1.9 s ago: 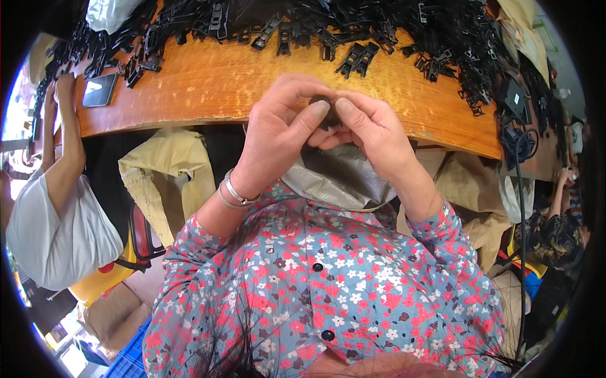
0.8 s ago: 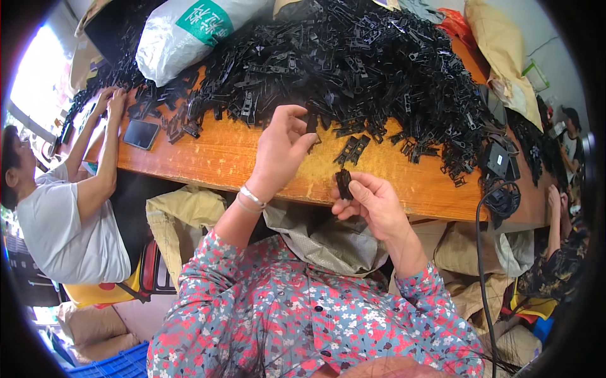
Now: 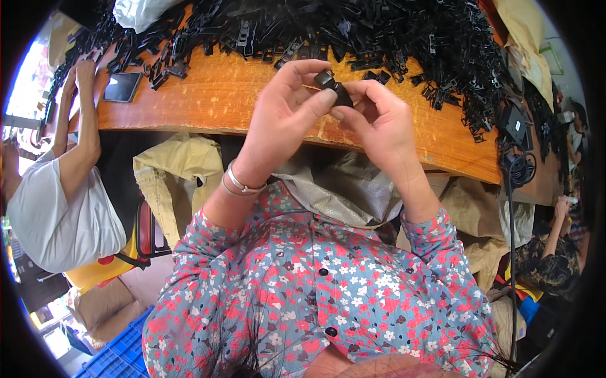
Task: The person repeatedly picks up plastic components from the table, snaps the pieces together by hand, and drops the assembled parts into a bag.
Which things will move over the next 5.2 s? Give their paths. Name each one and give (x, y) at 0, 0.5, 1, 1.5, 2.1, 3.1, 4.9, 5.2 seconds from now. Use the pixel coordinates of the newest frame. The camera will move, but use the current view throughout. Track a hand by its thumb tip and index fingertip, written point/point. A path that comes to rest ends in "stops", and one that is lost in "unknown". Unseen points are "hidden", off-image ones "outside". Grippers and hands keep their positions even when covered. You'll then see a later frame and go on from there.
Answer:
black plastic clip body: (342, 98) (339, 108) (322, 137) (306, 164) hidden hidden hidden hidden
black plastic clip lever: (327, 82) (328, 97) hidden hidden hidden hidden hidden hidden
black plastic clip frame: hidden (337, 93) hidden hidden hidden hidden (280, 82) (287, 84)
black plastic clip insert: hidden hidden hidden hidden hidden (310, 91) (288, 77) (296, 82)
left hand: (332, 96)/(327, 68) (327, 107)/(329, 82) (322, 106)/(356, 116) (296, 117)/(307, 121) (227, 99)/(229, 95) (238, 85)/(232, 75) (273, 88)/(277, 79) (286, 96)/(281, 68)
right hand: (336, 110)/(342, 93) (325, 112)/(333, 95) (305, 154)/(298, 149) (305, 175)/(301, 165) (342, 179)/(341, 162) (319, 94)/(318, 88) (309, 75)/(310, 70) (300, 86)/(303, 82)

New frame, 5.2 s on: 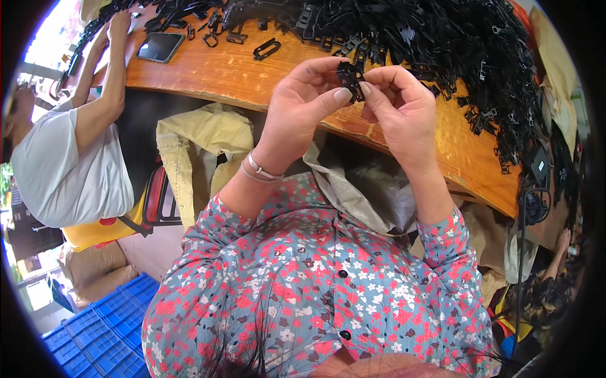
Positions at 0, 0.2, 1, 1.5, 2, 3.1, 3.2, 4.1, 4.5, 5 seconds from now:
black plastic clip frame: (347, 80) (352, 83) (364, 105) (424, 156) (412, 151) (399, 124) (395, 122) (398, 131) (385, 145) (368, 162)
black plastic clip lever: (416, 99) (416, 99) (416, 99) (421, 95) (398, 88) (388, 108) (384, 110) hidden hidden hidden
left hand: (345, 92)/(343, 63) (352, 98)/(349, 67) (349, 102)/(366, 88) (422, 102)/(429, 91) (402, 100)/(402, 88) (397, 131)/(398, 104) (391, 130)/(393, 102) (383, 102)/(392, 89) (410, 124)/(433, 144) (359, 92)/(378, 108)
right hand: (360, 86)/(363, 82) (360, 87)/(363, 82) (367, 117)/(361, 117) (428, 154)/(420, 144) (407, 155)/(401, 139) (388, 132)/(403, 119) (384, 134)/(400, 117) (385, 139)/(385, 125) (372, 162)/(369, 151) (368, 182)/(359, 160)

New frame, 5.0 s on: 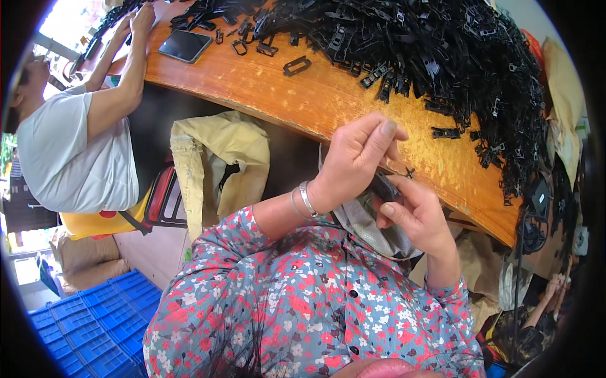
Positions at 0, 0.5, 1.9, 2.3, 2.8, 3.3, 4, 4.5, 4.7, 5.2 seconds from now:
black plastic clip frame: (383, 187) (381, 200) hidden hidden hidden hidden hidden hidden hidden hidden
black plastic clip lever: (446, 133) (446, 133) (446, 133) (446, 133) (446, 133) (446, 133) (446, 133) (446, 133) (446, 133) (438, 121)
black plastic clip frame: (296, 66) (296, 66) (357, 104) (354, 104) (392, 129) (398, 134) (402, 137) (409, 141) (424, 162) (444, 166)
black plastic clip insert: hidden hidden hidden (486, 154) (460, 152) (450, 159) (402, 132) hidden hidden hidden
left hand: (386, 120)/(400, 137) (391, 170)/(394, 171) (358, 110)/(367, 88) (353, 110)/(360, 91) (386, 134)/(401, 109) (383, 136)/(401, 107) (389, 140)/(406, 105) (401, 142)/(404, 133) (420, 151)/(423, 145) (434, 129)/(436, 114)
right hand: (382, 206)/(375, 184) (377, 209)/(375, 194) (471, 137)/(473, 126) (491, 157)/(492, 151) (466, 158)/(467, 156) (456, 160)/(459, 153) (409, 129)/(413, 126) (409, 148)/(416, 141) (435, 158)/(419, 157) (456, 171)/(441, 161)

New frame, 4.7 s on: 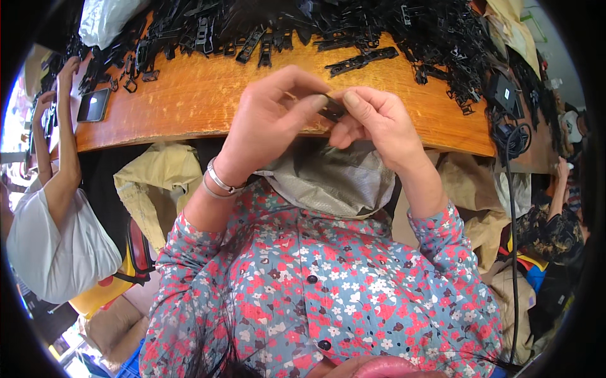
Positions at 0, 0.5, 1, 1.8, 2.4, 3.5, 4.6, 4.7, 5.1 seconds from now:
black plastic clip lever: (347, 65) (344, 58) (336, 73) (323, 87) hidden hidden hidden hidden hidden
black plastic clip frame: (330, 109) (363, 101) (340, 95) (335, 104) (324, 148) hidden hidden hidden hidden
left hand: (320, 99)/(322, 91) (341, 68)/(338, 52) (331, 78)/(332, 68) (328, 103)/(329, 79) (318, 107)/(356, 123) (170, 96)/(177, 90) (203, 87)/(206, 74) (208, 88)/(210, 76) (212, 86)/(212, 76)
right hand: (344, 98)/(329, 105) (380, 102)/(360, 98) (353, 90)/(348, 77) (324, 114)/(336, 85) (305, 155)/(299, 146) (395, 107)/(397, 104) (391, 82)/(392, 78) (388, 84)/(389, 80) (387, 88)/(389, 83)

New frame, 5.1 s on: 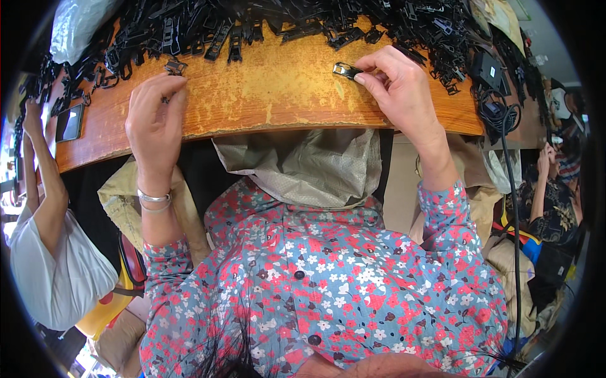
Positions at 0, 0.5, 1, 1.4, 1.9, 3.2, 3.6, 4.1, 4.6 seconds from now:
black plastic clip frame: (166, 96) (170, 89) (170, 89) (170, 89) (170, 89) (273, 94) (265, 93) (267, 92) (284, 96)
black plastic clip insert: (347, 72) (332, 80) (303, 85) (304, 84) (322, 69) (288, 84) (277, 87) (278, 87) hidden
left hand: (181, 92)/(181, 82) (304, 92)/(311, 68) (300, 99)/(299, 86) (290, 94)/(301, 73) (285, 106)/(292, 81) (267, 96)/(277, 87) (255, 93)/(256, 70) (263, 101)/(257, 73) (276, 107)/(281, 85)
right hand: (362, 74)/(363, 68) (347, 79)/(351, 73) (350, 86)/(345, 86) (317, 95)/(311, 85) (336, 75)/(320, 65) (290, 86)/(293, 84) (279, 90)/(286, 90) (277, 91)/(285, 90) (284, 106)/(291, 92)

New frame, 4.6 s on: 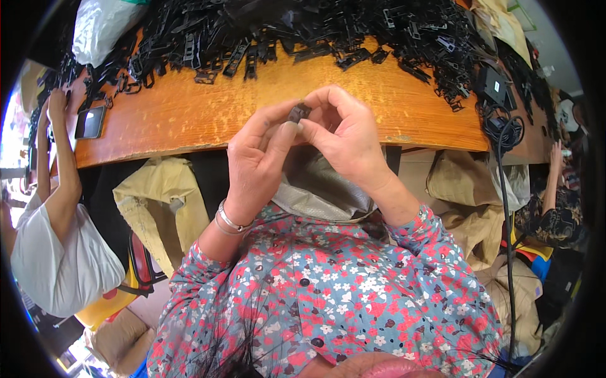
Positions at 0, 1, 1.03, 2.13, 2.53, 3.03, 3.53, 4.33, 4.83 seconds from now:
black plastic clip frame: (298, 114) (308, 114) (308, 114) (357, 147) (357, 134) (329, 112) (328, 109) (295, 143) (302, 159)
black plastic clip lever: hidden hidden hidden hidden (341, 51) (320, 93) (318, 101) hidden hidden
left hand: (290, 124)/(295, 103) (297, 124)/(302, 102) (297, 123)/(303, 102) (349, 62)/(345, 53) (335, 63)/(333, 43) (318, 107)/(320, 85) (328, 116)/(322, 90) (278, 66)/(324, 77) (290, 128)/(318, 131)
right hand: (297, 123)/(305, 110) (307, 126)/(308, 115) (307, 126)/(308, 115) (363, 150)/(356, 138) (359, 138)/(354, 123) (328, 122)/(330, 105) (322, 126)/(331, 100) (296, 160)/(294, 143) (283, 186)/(275, 166)

